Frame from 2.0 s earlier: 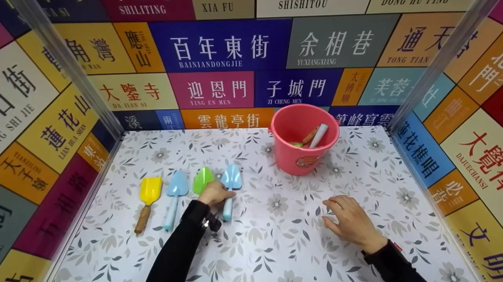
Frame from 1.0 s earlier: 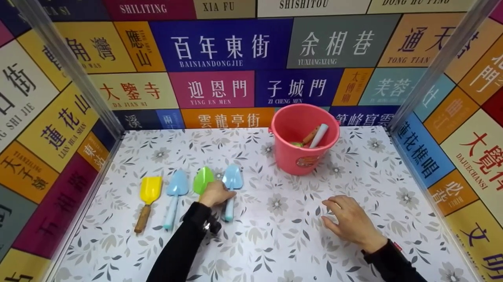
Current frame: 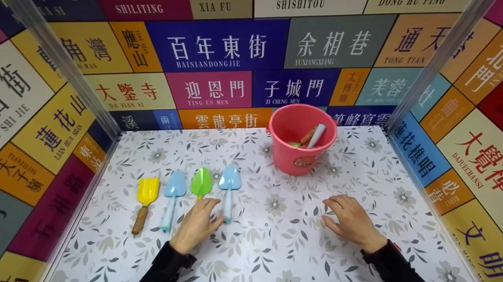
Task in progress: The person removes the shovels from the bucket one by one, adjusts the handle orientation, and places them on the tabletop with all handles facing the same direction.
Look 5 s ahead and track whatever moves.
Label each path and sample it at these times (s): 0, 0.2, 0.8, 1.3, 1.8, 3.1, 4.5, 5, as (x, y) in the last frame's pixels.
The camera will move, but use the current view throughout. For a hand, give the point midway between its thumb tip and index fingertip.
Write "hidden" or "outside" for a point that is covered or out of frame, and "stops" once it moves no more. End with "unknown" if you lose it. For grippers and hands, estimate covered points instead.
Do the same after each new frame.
left hand: (228, 205) (225, 209) (220, 211) (219, 212) (219, 214) (218, 216) stops
right hand: (328, 205) (329, 205) (335, 187) (331, 136) (323, 125) (318, 135) (316, 141) (324, 131)

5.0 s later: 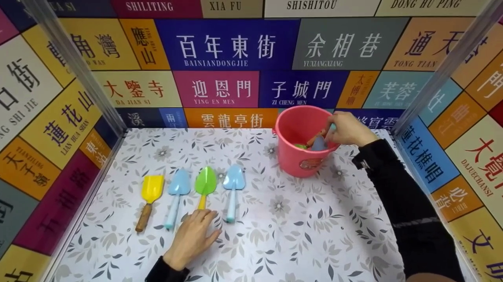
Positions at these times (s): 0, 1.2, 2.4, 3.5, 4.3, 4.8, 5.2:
light blue shovel: (324, 138) (346, 142) (322, 186) (300, 183) (280, 187) (276, 189) (271, 185)
left hand: (223, 218) (224, 219) (228, 217) (283, 188) (286, 183) (284, 182) (282, 178)
right hand: (331, 133) (366, 133) (337, 178) (312, 180) (293, 191) (290, 195) (289, 197)

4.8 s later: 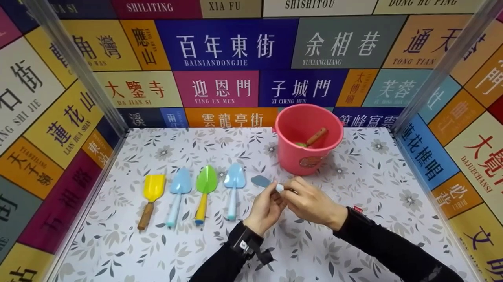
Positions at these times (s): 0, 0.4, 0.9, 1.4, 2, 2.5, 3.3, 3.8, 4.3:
light blue shovel: (276, 186) (271, 182) (266, 177) (267, 176) (268, 170) (270, 171) (268, 176) (264, 180) (265, 187)
left hand: (284, 180) (281, 176) (281, 176) (280, 178) (278, 170) (279, 172) (276, 177) (272, 181) (273, 189)
right hand: (290, 192) (289, 195) (288, 193) (288, 193) (284, 191) (283, 192) (308, 204) (330, 208) (335, 213)

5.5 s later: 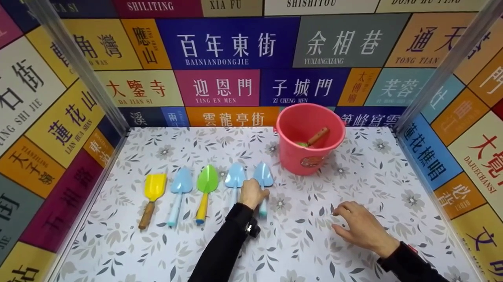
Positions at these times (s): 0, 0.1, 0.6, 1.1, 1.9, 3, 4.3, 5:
left hand: (269, 189) (270, 189) (269, 190) (269, 189) (242, 204) (211, 218) (208, 222) (207, 223)
right hand: (338, 217) (338, 217) (338, 217) (339, 217) (340, 215) (346, 169) (321, 134) (318, 137)

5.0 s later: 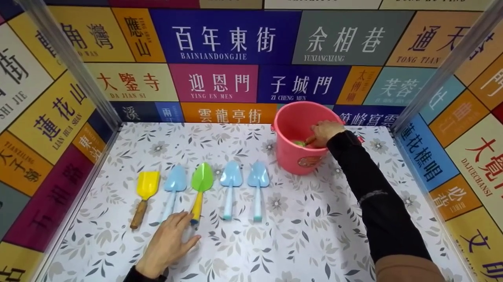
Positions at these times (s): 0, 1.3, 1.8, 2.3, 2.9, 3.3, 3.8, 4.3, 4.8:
green shovel with wooden handle: (307, 142) (311, 144) (316, 141) (332, 132) (340, 129) (347, 131) (350, 136) (354, 145) (353, 162)
right hand: (316, 137) (319, 142) (324, 137) (338, 126) (353, 124) (363, 128) (368, 135) (372, 147) (369, 163)

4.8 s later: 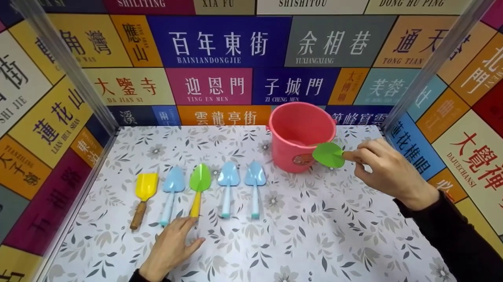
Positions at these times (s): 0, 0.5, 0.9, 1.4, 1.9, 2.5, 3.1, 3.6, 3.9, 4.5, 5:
green shovel with wooden handle: (343, 156) (328, 165) (308, 168) (287, 170) (277, 177) (270, 178) (273, 194) (276, 196) (276, 195) (277, 196) (291, 191)
left hand: (206, 226) (210, 223) (224, 207) (244, 180) (257, 173) (252, 169) (263, 180) (268, 182) (268, 181) (266, 182) (249, 194)
right hand: (359, 156) (340, 166) (322, 168) (303, 169) (297, 178) (297, 182) (288, 196) (284, 200) (284, 200) (284, 199) (297, 195)

